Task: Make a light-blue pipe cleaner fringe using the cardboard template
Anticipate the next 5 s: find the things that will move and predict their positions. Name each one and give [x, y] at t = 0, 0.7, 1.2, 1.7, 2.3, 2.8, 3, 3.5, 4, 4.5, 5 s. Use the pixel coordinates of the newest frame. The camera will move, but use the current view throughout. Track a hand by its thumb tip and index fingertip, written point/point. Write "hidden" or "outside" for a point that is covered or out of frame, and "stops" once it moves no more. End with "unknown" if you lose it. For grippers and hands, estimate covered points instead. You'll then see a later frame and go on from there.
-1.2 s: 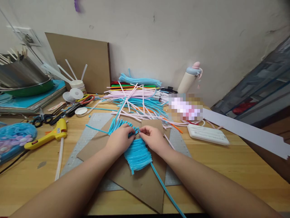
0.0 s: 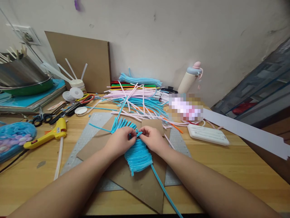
left hand: [135, 137]/[136, 138] [132, 132]/[132, 133] [133, 134]/[133, 135] [133, 134]/[133, 135] [132, 133]/[132, 133] [133, 136]/[133, 133] [133, 136]/[133, 134] [135, 140]/[138, 138] [139, 145]/[145, 141] [138, 146]/[145, 144] [139, 142]/[143, 141]
right hand: [141, 136]/[137, 133] [140, 136]/[136, 134] [139, 136]/[136, 135] [139, 136]/[136, 135] [139, 137]/[137, 135] [139, 136]/[138, 137] [139, 136]/[138, 137] [139, 133]/[137, 135] [141, 131]/[141, 133] [144, 122]/[145, 125] [150, 118]/[151, 118]

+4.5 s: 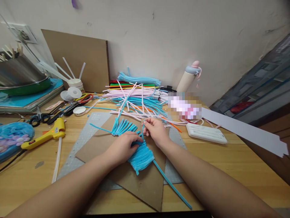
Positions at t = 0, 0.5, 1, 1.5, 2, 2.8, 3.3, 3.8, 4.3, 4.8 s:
light-blue pipe cleaner fringe: [140, 153] [138, 154] [136, 154] [134, 152] [135, 154] [138, 152] [136, 153] [134, 157] [139, 153] [137, 155]
left hand: [137, 146]/[145, 143] [138, 141]/[142, 141] [135, 128]/[134, 130] [132, 126]/[132, 127] [136, 132]/[139, 131] [137, 137]/[140, 138] [134, 126]/[134, 128] [135, 129]/[134, 131] [140, 136]/[138, 139] [133, 129]/[133, 131]
right hand: [143, 121]/[144, 125] [149, 117]/[150, 118] [139, 118]/[139, 117] [137, 125]/[135, 125] [139, 126]/[137, 128] [145, 114]/[144, 116] [139, 125]/[136, 124] [138, 127]/[136, 125] [142, 117]/[141, 122] [140, 124]/[138, 124]

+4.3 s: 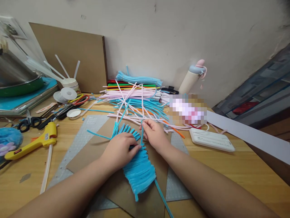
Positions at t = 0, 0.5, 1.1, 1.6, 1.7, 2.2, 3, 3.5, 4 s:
left hand: [139, 144]/[138, 148] [131, 137]/[132, 138] [131, 135]/[132, 136] [135, 141]/[138, 143] [136, 143]/[138, 145] [132, 137]/[133, 138] [132, 136]/[132, 136] [136, 139]/[137, 139] [131, 135]/[131, 136]
right hand: [142, 123]/[141, 128] [139, 131]/[137, 130] [139, 132]/[136, 132] [137, 132]/[137, 133] [140, 127]/[139, 129] [141, 127]/[140, 127] [139, 133]/[137, 132] [142, 125]/[140, 127] [140, 131]/[138, 130]

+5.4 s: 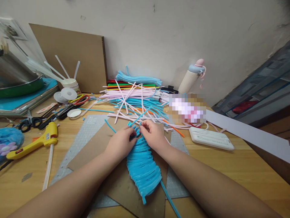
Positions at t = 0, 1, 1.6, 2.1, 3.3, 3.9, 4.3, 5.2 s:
light-blue pipe cleaner fringe: [142, 164] [141, 166] [141, 167] [143, 163] [141, 170] [145, 165] [144, 164] [141, 172]
left hand: [136, 138]/[136, 137] [132, 135]/[133, 135] [132, 136]/[135, 134] [136, 141]/[140, 142] [133, 136]/[134, 135] [135, 137]/[136, 136] [134, 138]/[134, 136] [129, 134]/[128, 136]
right hand: [141, 127]/[140, 128] [141, 131]/[138, 130] [141, 130]/[139, 130] [141, 127]/[139, 128] [142, 131]/[140, 131] [141, 125]/[140, 128] [140, 127]/[138, 126] [138, 135]/[138, 136]

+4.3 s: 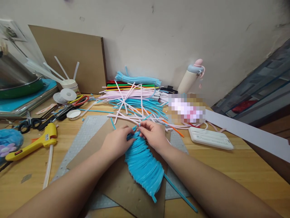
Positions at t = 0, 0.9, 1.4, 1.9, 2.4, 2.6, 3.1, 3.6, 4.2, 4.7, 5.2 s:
light-blue pipe cleaner fringe: [144, 164] [140, 172] [141, 177] [142, 171] [141, 171] [142, 172] [142, 170] [141, 171] [143, 171] [145, 169] [143, 173]
left hand: [134, 139]/[134, 137] [129, 135]/[128, 136] [132, 136]/[131, 137] [132, 137]/[132, 135] [133, 139]/[137, 139] [133, 139]/[135, 139] [131, 139]/[132, 138] [130, 137]/[129, 138] [134, 139]/[138, 137] [133, 137]/[132, 139] [130, 136]/[128, 137]
right hand: [139, 127]/[138, 127] [137, 135]/[137, 137] [138, 135]/[140, 138] [137, 134]/[137, 133] [137, 135]/[134, 132] [137, 133]/[136, 135] [137, 132]/[137, 135] [138, 131]/[138, 134] [138, 132]/[136, 133] [141, 126]/[141, 129] [137, 134]/[136, 133]

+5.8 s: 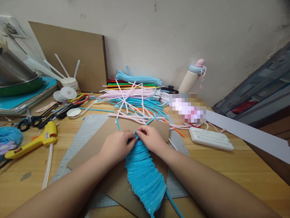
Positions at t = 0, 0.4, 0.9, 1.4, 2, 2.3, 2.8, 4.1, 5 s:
light-blue pipe cleaner fringe: [144, 174] [145, 171] [144, 173] [144, 174] [145, 175] [147, 171] [146, 165] [135, 178] [130, 145]
left hand: [135, 140]/[135, 143] [134, 138]/[135, 137] [131, 134]/[131, 135] [130, 135]/[131, 136] [134, 139]/[136, 138] [135, 142]/[140, 143] [130, 130]/[130, 126] [113, 168]/[115, 166] [129, 137]/[126, 139]
right hand: [138, 131]/[137, 134] [139, 130]/[137, 131] [139, 133]/[136, 133] [139, 133]/[137, 133] [138, 133]/[137, 134] [140, 128]/[140, 130] [142, 122]/[142, 126] [157, 165]/[160, 168] [145, 134]/[145, 139]

